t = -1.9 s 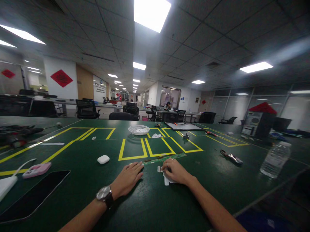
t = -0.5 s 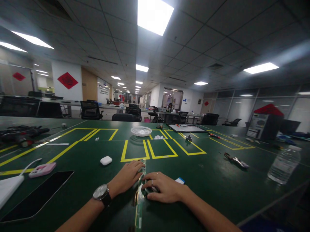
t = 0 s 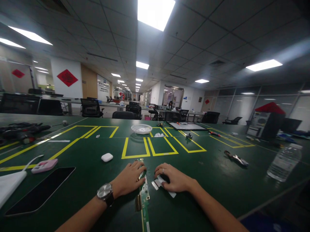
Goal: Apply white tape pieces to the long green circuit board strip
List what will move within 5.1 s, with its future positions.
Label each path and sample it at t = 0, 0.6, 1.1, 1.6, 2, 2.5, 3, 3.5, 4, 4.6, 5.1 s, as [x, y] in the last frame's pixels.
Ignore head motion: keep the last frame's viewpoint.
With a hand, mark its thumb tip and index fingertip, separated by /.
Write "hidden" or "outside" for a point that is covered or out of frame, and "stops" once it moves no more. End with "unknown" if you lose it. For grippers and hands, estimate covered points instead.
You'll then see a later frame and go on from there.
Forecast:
long green circuit board strip: [144, 192] [146, 198] [149, 198] [147, 199] [147, 195] [150, 175] [161, 160] stops
white ribbon cable with tape: [165, 186] [165, 189] [165, 194] [166, 194] [167, 194] [176, 183] [176, 176] [178, 175] [178, 178] [174, 181] [166, 188]
left hand: [145, 177]/[148, 170] [147, 187]/[149, 171] [148, 187]/[149, 172] [149, 187]/[152, 168] [149, 185]/[151, 165] [143, 163]/[146, 154] [147, 177]/[151, 170] stops
right hand: [164, 184]/[155, 178] [158, 186]/[152, 181] [154, 184]/[153, 181] [154, 185]/[153, 183] [154, 182]/[152, 181] [164, 165]/[160, 165] [171, 158]/[172, 159] [173, 158]/[173, 158] [174, 159]/[173, 157] [167, 171]/[165, 171] [167, 160]/[166, 157]

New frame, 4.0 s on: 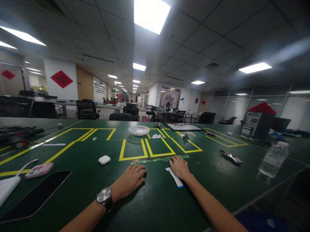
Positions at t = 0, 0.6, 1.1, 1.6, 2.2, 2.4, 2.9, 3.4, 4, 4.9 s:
long green circuit board strip: [160, 160] [160, 160] [160, 159] [145, 175] [148, 199] [147, 199] [148, 200] [148, 199] [149, 201] [147, 203]
white ribbon cable with tape: [175, 178] [171, 181] [163, 188] [163, 188] [163, 188] [159, 188] [159, 185] [160, 187] [162, 193] [162, 193]
left hand: [145, 179]/[148, 174] [145, 179]/[148, 174] [144, 177]/[148, 173] [144, 167]/[147, 164] [145, 180]/[147, 172] stops
right hand: [171, 160]/[171, 158] [164, 172]/[162, 172] [164, 161]/[163, 157] [156, 166]/[154, 163] [157, 184]/[153, 176] [158, 186]/[151, 177] [156, 183]/[153, 180] [156, 189]/[150, 185] [152, 181]/[151, 178] [152, 182]/[150, 180]

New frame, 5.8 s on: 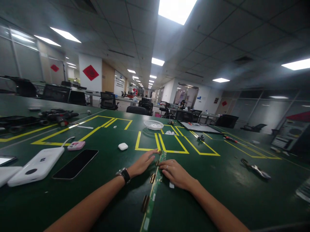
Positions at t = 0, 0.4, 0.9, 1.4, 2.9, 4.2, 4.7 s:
long green circuit board strip: [156, 182] [176, 158] [178, 157] [179, 157] [163, 194] [164, 192] [165, 192]
white ribbon cable with tape: [172, 184] [189, 176] [189, 178] [191, 178] [187, 182] [183, 189] [183, 189]
left hand: [155, 156]/[159, 153] [156, 164]/[160, 161] [158, 166]/[160, 163] [158, 163]/[160, 159] [164, 174]/[166, 165] stops
right hand: [163, 172]/[158, 170] [183, 157]/[183, 159] [182, 158]/[183, 157] [184, 158]/[182, 158] [178, 169]/[176, 167] [172, 176]/[170, 170] [172, 175]/[171, 174]

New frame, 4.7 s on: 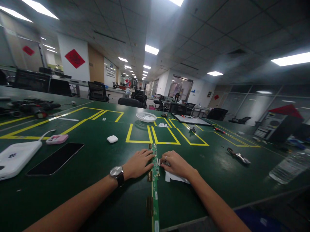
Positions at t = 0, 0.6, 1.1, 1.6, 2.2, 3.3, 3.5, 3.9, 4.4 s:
long green circuit board strip: [155, 181] [152, 181] [153, 174] [158, 158] [182, 147] stops
white ribbon cable with tape: [173, 177] [172, 176] [171, 176] [179, 166] [191, 162] [190, 163] [191, 163] [167, 163] [169, 166]
left hand: [155, 164]/[157, 156] [154, 164]/[159, 157] [155, 164]/[160, 157] [146, 147]/[150, 142] [151, 160]/[156, 154] [152, 161]/[156, 156] [152, 162]/[156, 157] [148, 160]/[154, 155] [148, 158]/[153, 153]
right hand: [162, 166]/[161, 164] [162, 165]/[162, 165] [161, 166]/[160, 165] [171, 151]/[167, 149] [193, 145]/[190, 146] [192, 150]/[191, 148] [192, 153]/[191, 156] [168, 163]/[165, 163] [176, 148]/[176, 145]

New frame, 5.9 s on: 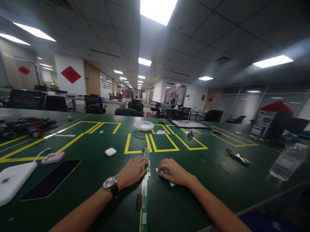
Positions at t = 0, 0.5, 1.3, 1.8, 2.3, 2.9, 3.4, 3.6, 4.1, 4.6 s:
long green circuit board strip: [145, 184] [148, 190] [152, 191] [147, 192] [148, 186] [166, 154] [170, 154] stops
white ribbon cable with tape: [167, 177] [169, 180] [166, 184] [167, 182] [168, 182] [182, 170] [182, 171] [182, 170] [169, 171] [170, 179]
left hand: [147, 170]/[149, 166] [151, 178]/[152, 169] [154, 180]/[155, 171] [153, 182]/[155, 172] [150, 169]/[154, 164] [144, 159]/[147, 155] [148, 167]/[150, 161] stops
right hand: [161, 176]/[158, 174] [161, 171]/[158, 170] [158, 171]/[157, 169] [157, 172]/[157, 172] [157, 168]/[154, 169] [176, 154]/[174, 154] [176, 156]/[177, 152] [180, 152]/[179, 149] [170, 169]/[167, 170] [172, 156]/[171, 154]

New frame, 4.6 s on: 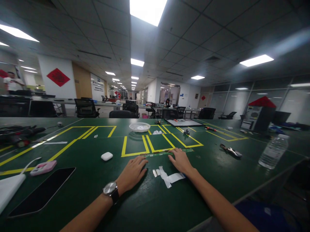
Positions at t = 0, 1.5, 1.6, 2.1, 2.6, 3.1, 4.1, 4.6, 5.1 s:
long green circuit board strip: [168, 153] [148, 187] [148, 189] [149, 191] [147, 191] [147, 187] [163, 153] stops
white ribbon cable with tape: [169, 178] [170, 182] [171, 184] [166, 184] [166, 182] [166, 182] [181, 171] [177, 166] [171, 174]
left hand: [146, 169]/[149, 163] [147, 172]/[149, 165] [148, 172]/[150, 166] [151, 176]/[151, 166] [150, 177]/[153, 167] [150, 174]/[155, 161] [146, 170]/[150, 162] stops
right hand: [170, 155]/[169, 153] [160, 176]/[158, 174] [160, 175]/[158, 173] [155, 172]/[155, 169] [155, 172]/[155, 171] [156, 170]/[154, 171] [170, 156]/[173, 151] [176, 159]/[174, 159] [168, 160]/[164, 161]

